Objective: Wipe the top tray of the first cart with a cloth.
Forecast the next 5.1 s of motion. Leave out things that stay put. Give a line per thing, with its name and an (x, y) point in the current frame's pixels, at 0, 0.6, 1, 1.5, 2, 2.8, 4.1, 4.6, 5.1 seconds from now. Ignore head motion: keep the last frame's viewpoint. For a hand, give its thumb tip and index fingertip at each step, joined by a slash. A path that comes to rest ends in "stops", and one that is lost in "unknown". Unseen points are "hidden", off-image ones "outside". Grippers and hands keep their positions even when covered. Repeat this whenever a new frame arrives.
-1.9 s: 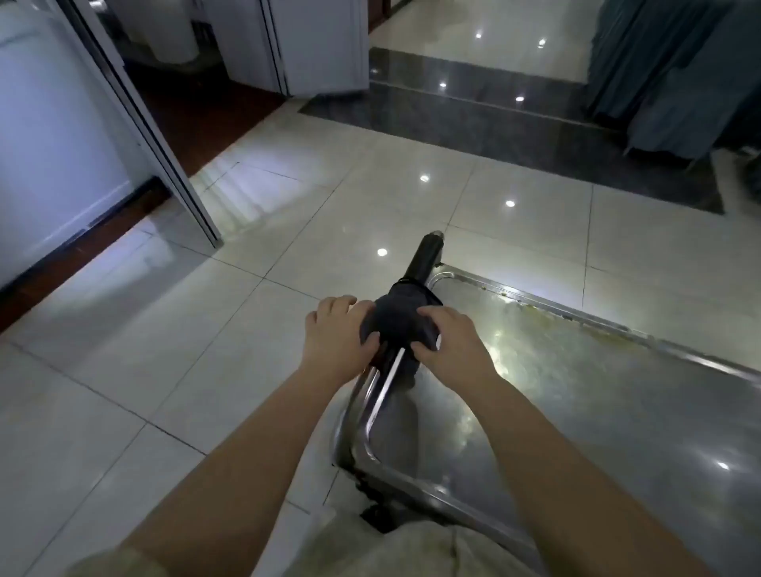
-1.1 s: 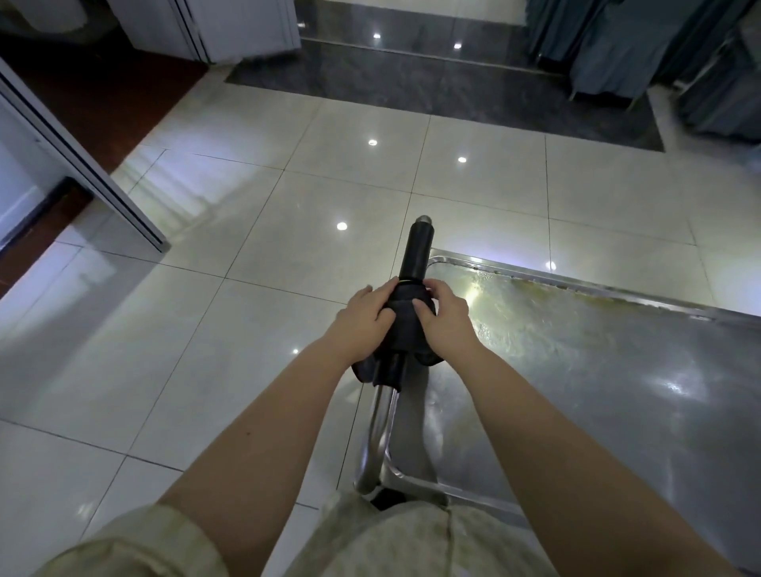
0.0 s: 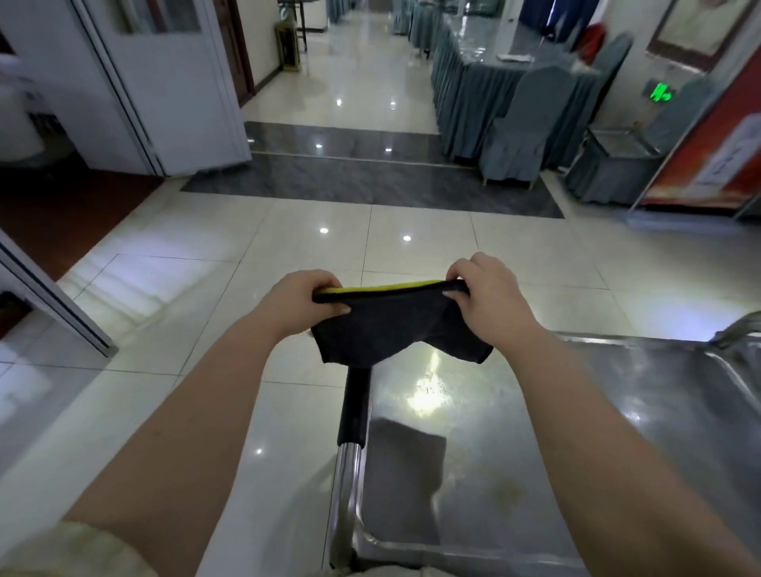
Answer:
dark gray and yellow cloth: (397, 319) (543, 303) (720, 345) outside outside outside (734, 480) (659, 440) (660, 409)
left hand: (347, 308)/(342, 301) (475, 249)/(507, 250) (719, 303)/outside outside outside outside/(745, 481) (612, 413)/(608, 388) (600, 409)/(598, 382) (606, 407)/(594, 385)
right hand: (448, 287)/(451, 281) (651, 286)/(612, 286) outside outside outside outside (714, 464)/(710, 438) (631, 430)/(626, 403) (634, 398)/(635, 374)

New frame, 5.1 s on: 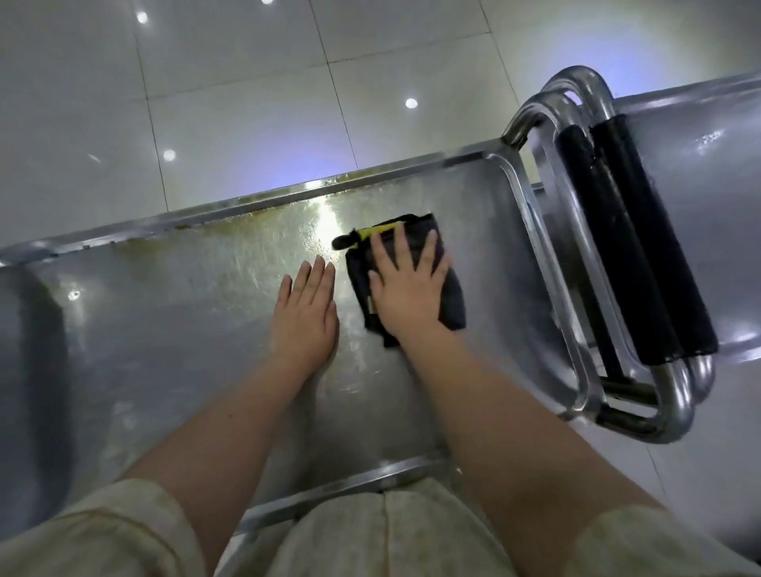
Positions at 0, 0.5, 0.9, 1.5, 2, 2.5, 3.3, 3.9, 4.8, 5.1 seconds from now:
dark gray and yellow cloth: (405, 277) (488, 227) (364, 257) (354, 207) (485, 196) (451, 211) (420, 218) (383, 386) (403, 265) (453, 397)
left hand: (329, 302)/(325, 267) (314, 245)/(299, 213) (307, 251)/(295, 227) (307, 251)/(293, 220) (308, 250)/(293, 218) (245, 268)/(226, 238) (242, 277)/(223, 246) (248, 275)/(227, 244) (325, 277)/(320, 244) (325, 275)/(319, 244)
right hand: (372, 272)/(380, 234) (469, 219)/(472, 189) (329, 269)/(320, 234) (325, 209)/(321, 173) (457, 192)/(470, 162) (431, 205)/(439, 174) (396, 211)/(400, 179) (358, 405)/(341, 370) (381, 271)/(376, 236) (426, 407)/(418, 368)

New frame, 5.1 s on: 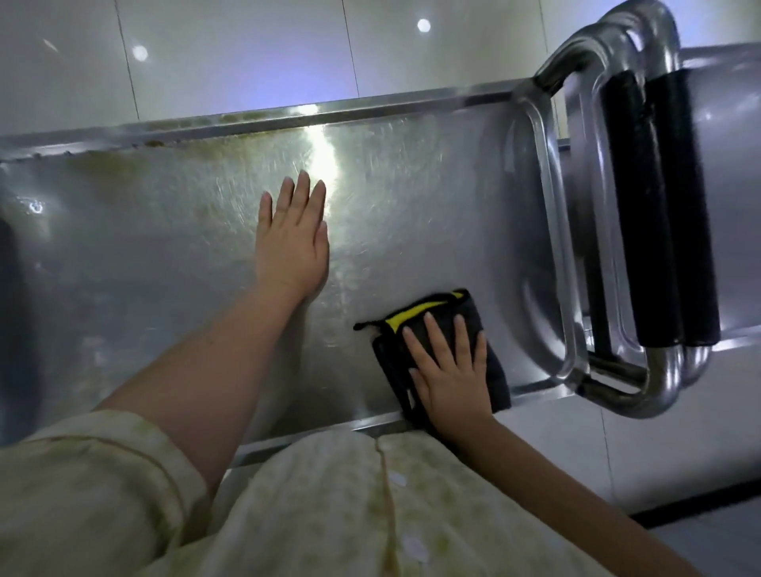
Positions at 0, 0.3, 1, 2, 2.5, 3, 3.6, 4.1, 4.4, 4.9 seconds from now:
dark gray and yellow cloth: (441, 360) (438, 155) (484, 201) (471, 198) (332, 263) (385, 202) (374, 158) (206, 160) (371, 166) (212, 179)
left hand: (320, 221)/(315, 184) (320, 220)/(315, 183) (347, 213)/(340, 176) (217, 240)/(200, 204) (126, 233)/(117, 192) (117, 223)/(104, 179) (119, 222)/(105, 179) (94, 221)/(64, 177) (101, 220)/(76, 177) (12, 229)/outside
right hand: (412, 368)/(409, 329) (414, 154)/(421, 114) (466, 194)/(470, 157) (441, 191)/(457, 155) (308, 255)/(317, 216) (359, 185)/(380, 154) (347, 145)/(373, 112) (174, 157)/(165, 111) (343, 155)/(370, 126) (183, 177)/(180, 132)

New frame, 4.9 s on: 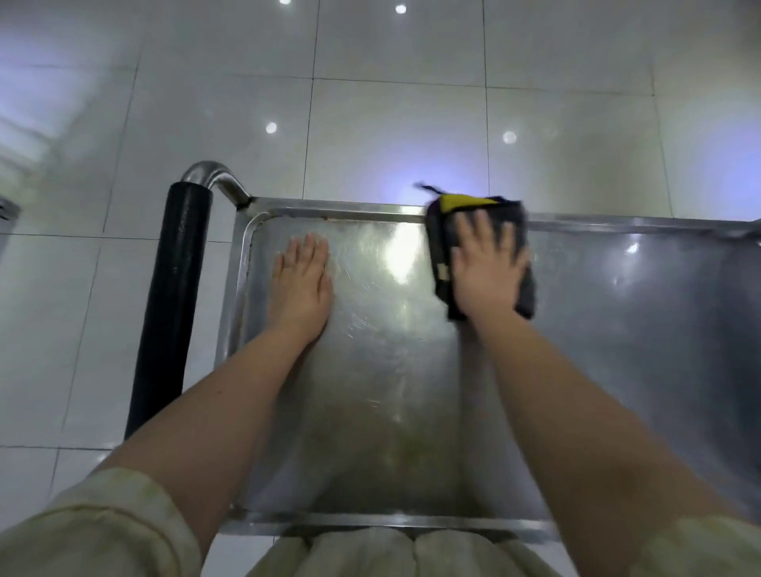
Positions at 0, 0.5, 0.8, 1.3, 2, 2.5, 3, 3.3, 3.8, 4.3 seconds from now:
dark gray and yellow cloth: (480, 257) (384, 301) (593, 335) (399, 369) (604, 394) (493, 415) (481, 469) (457, 475) (510, 482) (398, 421)
left hand: (323, 269)/(316, 235) (322, 274)/(317, 241) (324, 273)/(319, 237) (330, 329)/(327, 292) (335, 365)/(330, 326) (299, 418)/(286, 379) (311, 458)/(298, 418) (314, 455)/(305, 415) (316, 460)/(302, 421) (303, 404)/(297, 362)
right hand: (456, 251)/(464, 217) (355, 306)/(355, 269) (575, 325)/(595, 299) (367, 377)/(367, 338) (572, 375)/(598, 347) (466, 412)/(469, 373) (448, 464)/(458, 424) (429, 479)/(425, 439) (476, 475)/(488, 435) (376, 445)/(356, 408)

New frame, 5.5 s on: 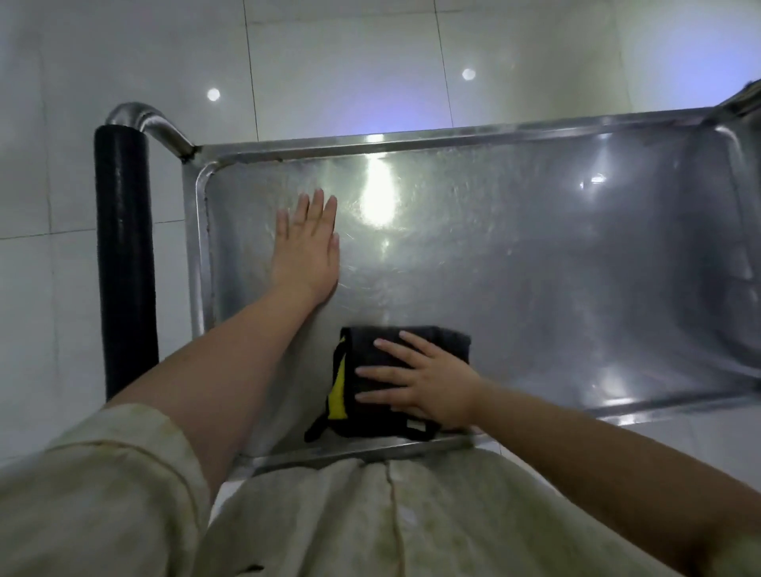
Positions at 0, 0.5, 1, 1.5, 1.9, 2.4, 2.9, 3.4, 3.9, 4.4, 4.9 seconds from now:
dark gray and yellow cloth: (396, 381) (427, 288) (476, 184) (494, 364) (519, 212) (570, 325) (442, 377) (557, 333) (315, 389) (275, 407) (276, 236)
left hand: (332, 233)/(328, 195) (334, 235)/(328, 201) (332, 235)/(326, 200) (335, 236)/(327, 201) (333, 236)/(328, 201) (334, 234)/(327, 200) (330, 235)/(326, 199) (311, 233)/(307, 200) (269, 294)/(265, 259) (311, 401)/(266, 358) (322, 235)/(277, 190)
right hand: (394, 404)/(361, 386) (410, 316)/(391, 286) (456, 190)/(448, 159) (475, 387)/(458, 353) (493, 217)/(498, 183) (545, 324)/(556, 291) (415, 400)/(407, 359) (528, 321)/(548, 288) (310, 401)/(287, 373) (375, 305)/(371, 268) (369, 262)/(368, 224)

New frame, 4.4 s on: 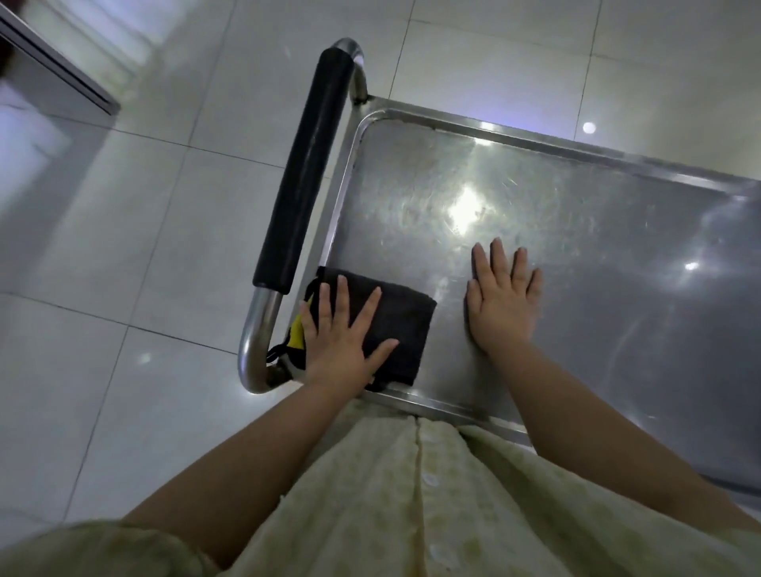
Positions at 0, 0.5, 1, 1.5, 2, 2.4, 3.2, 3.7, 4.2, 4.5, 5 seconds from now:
dark gray and yellow cloth: (363, 331) (414, 188) (398, 183) (459, 154) (467, 185) (517, 189) (422, 325) (355, 361) (517, 410) (517, 412) (542, 507)
left hand: (395, 338)/(369, 287) (456, 200)/(428, 150) (437, 189)/(409, 143) (488, 167)/(478, 120) (501, 198)/(494, 157) (555, 209)/(547, 158) (463, 335)/(433, 281) (399, 366)/(350, 319) (559, 442)/(541, 373) (492, 435)/(505, 396) (509, 456)/(516, 423)
right hand: (476, 279)/(485, 246) (485, 239)/(496, 206) (505, 202)/(522, 170) (504, 203)/(526, 172) (511, 207)/(520, 180) (560, 253)/(586, 226) (530, 325)/(555, 291) (541, 334)/(555, 299) (561, 356)/(555, 337) (552, 399)/(556, 392) (586, 527)/(593, 538)

